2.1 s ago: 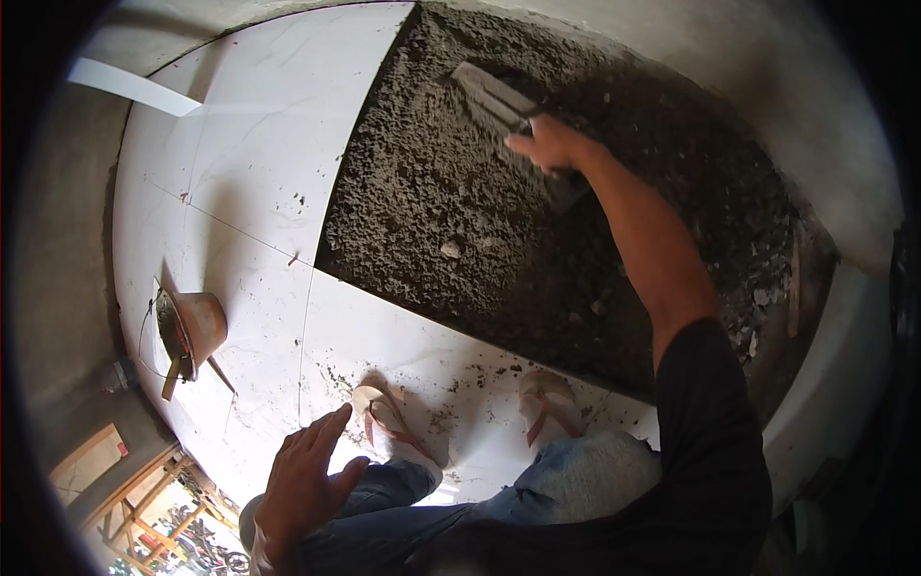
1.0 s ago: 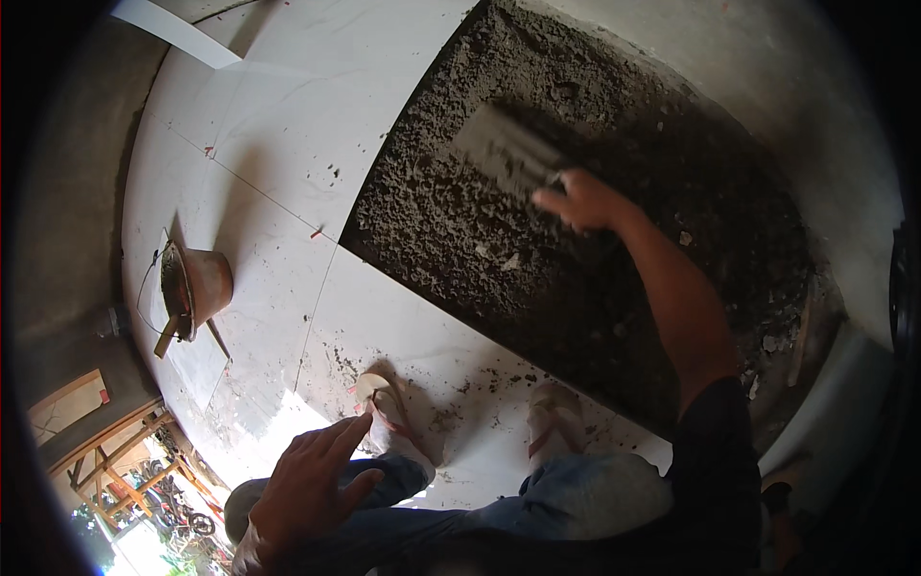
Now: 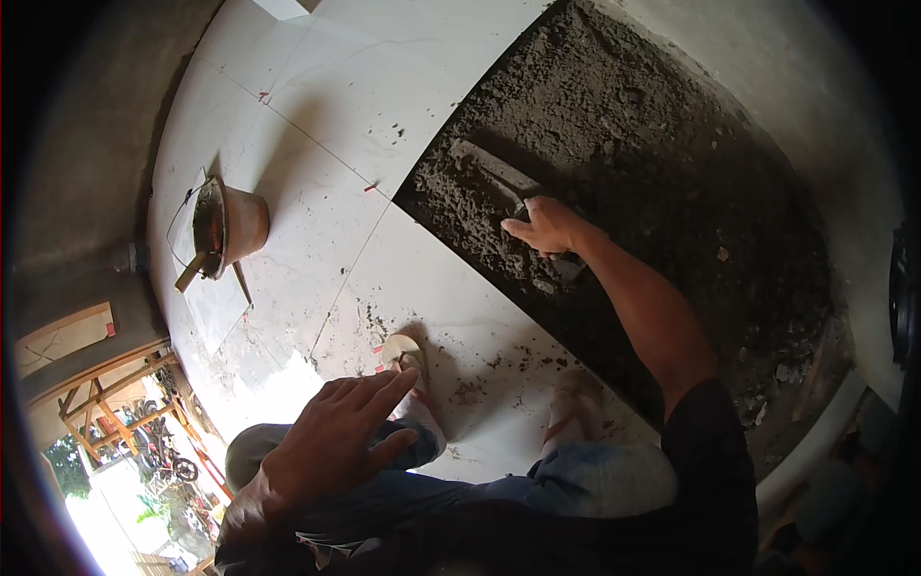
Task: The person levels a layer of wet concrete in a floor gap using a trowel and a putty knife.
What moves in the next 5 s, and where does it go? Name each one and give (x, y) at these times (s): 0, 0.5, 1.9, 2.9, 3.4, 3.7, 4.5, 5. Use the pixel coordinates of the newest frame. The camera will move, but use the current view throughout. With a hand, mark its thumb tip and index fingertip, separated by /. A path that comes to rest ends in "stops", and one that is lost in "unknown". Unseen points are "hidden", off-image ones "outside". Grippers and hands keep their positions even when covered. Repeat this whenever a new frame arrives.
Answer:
rectangular concrete trowel: (518, 206) (486, 231) (681, 202) stops
large dark rubble chunk: hidden hidden (591, 184) (585, 183) (621, 229) hidden hidden hidden
left hand: (414, 441)/(413, 370) (417, 450)/(419, 380) (432, 423)/(441, 363) (432, 440)/(438, 380) (426, 441)/(436, 381) (429, 433)/(439, 372) (414, 433)/(425, 375) (424, 436)/(428, 379)
right hand: (507, 220)/(537, 215) (493, 251)/(519, 243) (573, 211)/(576, 187) (577, 203)/(579, 185) (615, 202)/(602, 203) (533, 260)/(535, 249) (741, 316)/(757, 308) (577, 197)/(578, 190)

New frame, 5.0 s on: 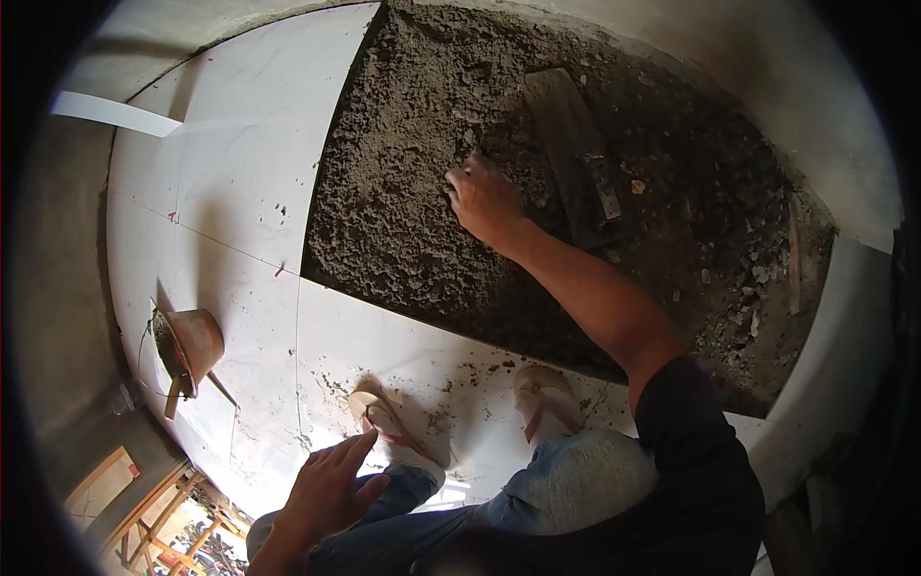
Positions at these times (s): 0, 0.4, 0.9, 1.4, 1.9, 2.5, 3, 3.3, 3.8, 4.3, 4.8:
rectangular concrete trowel: (574, 156) (574, 156) (574, 156) (574, 156) (574, 156) (574, 156) (574, 156) (574, 156) (574, 156) (541, 92) (544, 74)
left hand: (386, 484)/(371, 433) (380, 476)/(365, 425) (383, 472)/(370, 420) (385, 469)/(371, 419) (379, 460)/(367, 410) (381, 456)/(370, 405) (381, 453)/(374, 399) (385, 453)/(377, 400) (380, 455)/(370, 403) (381, 457)/(370, 406) (380, 464)/(368, 411)
right hand: (460, 200)/(459, 193) (457, 177)/(454, 167) (694, 145)/(673, 125) (471, 128)/(478, 125) (581, 82)/(536, 95) (469, 112)/(466, 105) (467, 122)/(467, 115) (472, 120)/(466, 113) (578, 171)/(604, 139) (545, 99)/(564, 93) (540, 73)/(556, 60)

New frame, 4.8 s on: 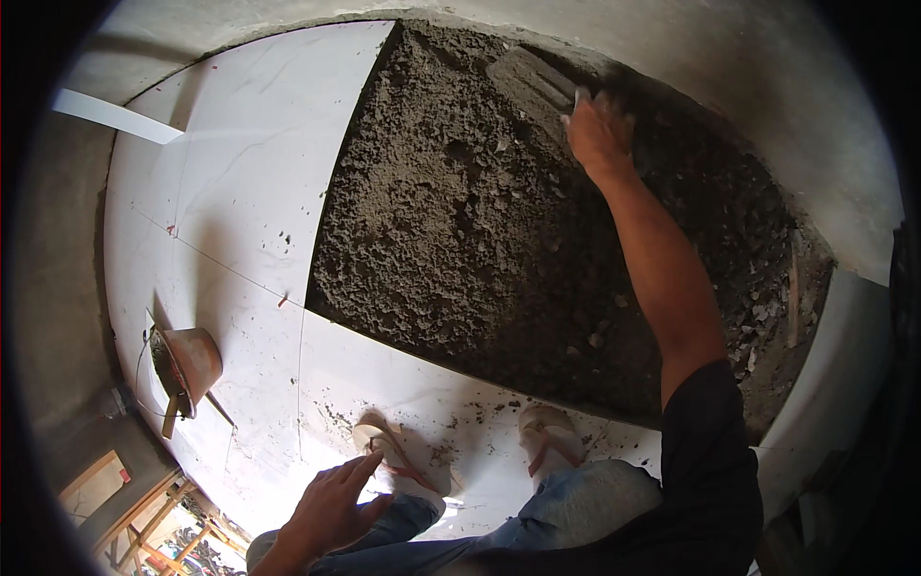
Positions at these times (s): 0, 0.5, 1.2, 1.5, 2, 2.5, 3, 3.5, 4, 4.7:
rectangular concrete trowel: (558, 109) (568, 115) (568, 115) (568, 115) (552, 120) (574, 252) (606, 133) (625, 179) (613, 200) (493, 123)
small gray rubble lump: (502, 144) (503, 146) (503, 150) (593, 205) hidden hidden hidden hidden hidden hidden
left hand: (393, 504)/(379, 453) (388, 506)/(382, 462) (383, 494)/(372, 446) (383, 515)/(372, 468) (382, 514)/(370, 465) (390, 519)/(378, 469) (389, 521)/(374, 470) (394, 520)/(383, 471) (398, 520)/(382, 471) (392, 513)/(372, 464)
right hand: (557, 111)/(573, 97) (482, 178)/(482, 158) (514, 173)/(497, 148) (594, 217)/(593, 195) (560, 136)/(585, 116) (556, 321)/(581, 312) (590, 160)/(613, 150) (599, 225)/(620, 221) (587, 187)/(590, 196) (465, 113)/(476, 133)

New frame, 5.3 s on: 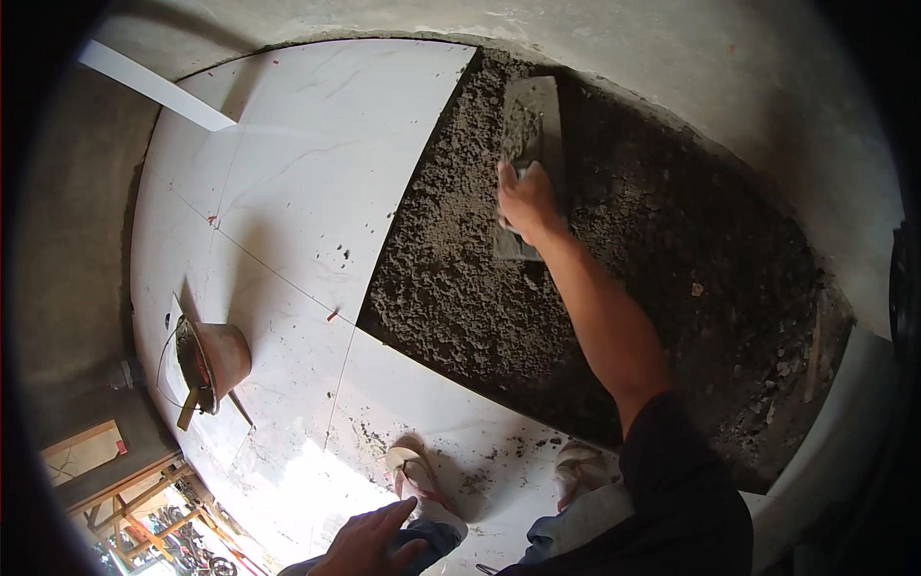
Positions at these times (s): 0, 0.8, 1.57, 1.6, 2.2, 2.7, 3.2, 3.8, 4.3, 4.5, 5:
rectangular concrete trowel: (530, 166) (493, 131) (579, 169) (603, 170) (647, 266) (745, 335) (771, 358) (789, 327) (774, 350) (745, 377) (752, 369)
left hand: (434, 553)/(416, 505) (435, 549)/(420, 513) (452, 540)/(447, 495) (449, 533)/(445, 489) (444, 530)/(444, 481) (435, 548)/(433, 501) (436, 539)/(437, 490) (423, 538)/(428, 492) (420, 539)/(419, 495) (423, 545)/(423, 500) (439, 537)/(447, 490)
right hand: (511, 161)/(516, 180) (456, 124)/(458, 131) (545, 177)/(566, 170) (556, 176)/(579, 171) (622, 270)/(625, 268) (703, 326)/(707, 325) (744, 343)/(749, 339) (759, 304)/(766, 302) (753, 332)/(755, 329) (713, 377)/(714, 375) (719, 371)/(735, 366)

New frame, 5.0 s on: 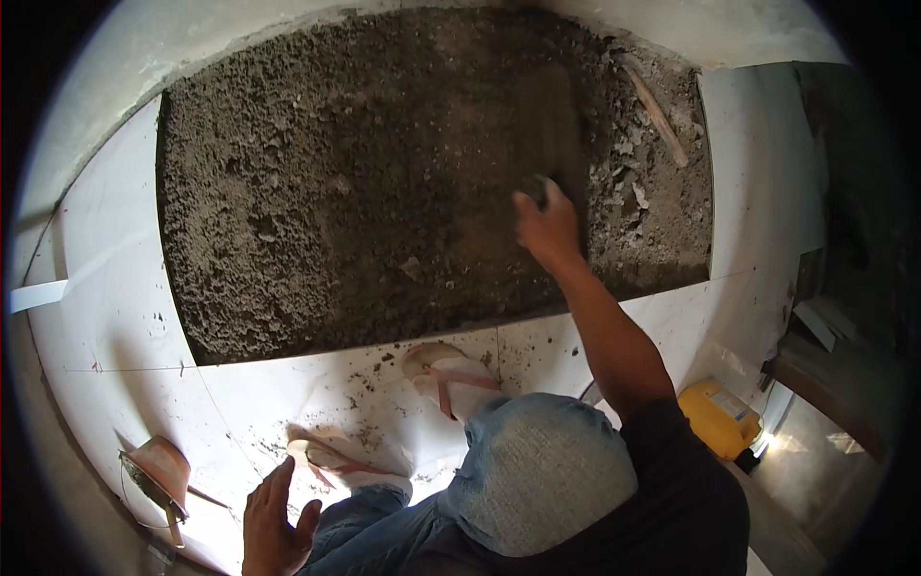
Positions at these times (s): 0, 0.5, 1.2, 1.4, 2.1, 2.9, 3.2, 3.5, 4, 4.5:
rectangular concrete trowel: (548, 161) (598, 102) (385, 308) (364, 264) (278, 323) (278, 137) (233, 277) (219, 164) (227, 202) (211, 167)
left hand: (313, 506)/(285, 459) (314, 526)/(280, 483) (319, 520)/(283, 474) (323, 526)/(287, 483) (425, 394)/(411, 359) (341, 359)/(313, 341) (273, 359)/(248, 374) (256, 344)/(231, 355) (179, 351)/(176, 370) (196, 363)/(185, 373)
right hand: (521, 189)/(544, 174) (563, 98)/(579, 98) (427, 326)/(421, 297) (411, 316)/(409, 286) (298, 343)/(295, 312) (272, 191)/(290, 172) (240, 303)/(248, 281) (205, 201)/(222, 176) (216, 206)/(233, 174) (196, 176)/(218, 152)

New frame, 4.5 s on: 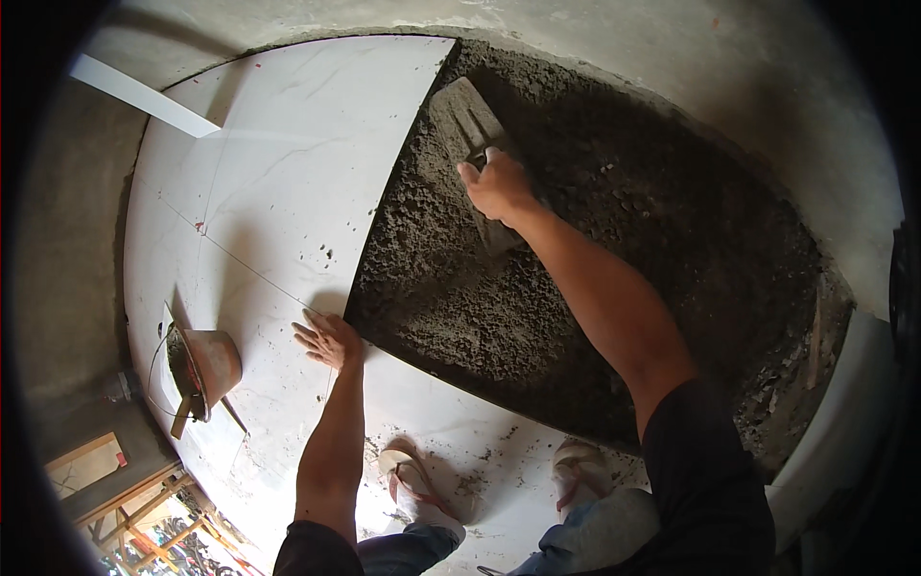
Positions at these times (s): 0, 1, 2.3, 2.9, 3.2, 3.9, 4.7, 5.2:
rectangular concrete trowel: (482, 158) (630, 286) (418, 194) (444, 228) (439, 274) (523, 128) (736, 275) (684, 317)
left hand: (325, 314)/(303, 312) (436, 113)/(416, 82) (255, 497)/(252, 483) (269, 537)/(265, 524) (274, 546)/(271, 534) (257, 513)/(256, 500) (276, 561)/(278, 542) outside
right hand: (465, 156)/(492, 148) (641, 313)/(654, 293) (428, 199)/(441, 197) (454, 234)/(465, 241) (452, 305)/(480, 282) (512, 147)/(544, 140) (710, 270)/(724, 287) (648, 327)/(663, 337)

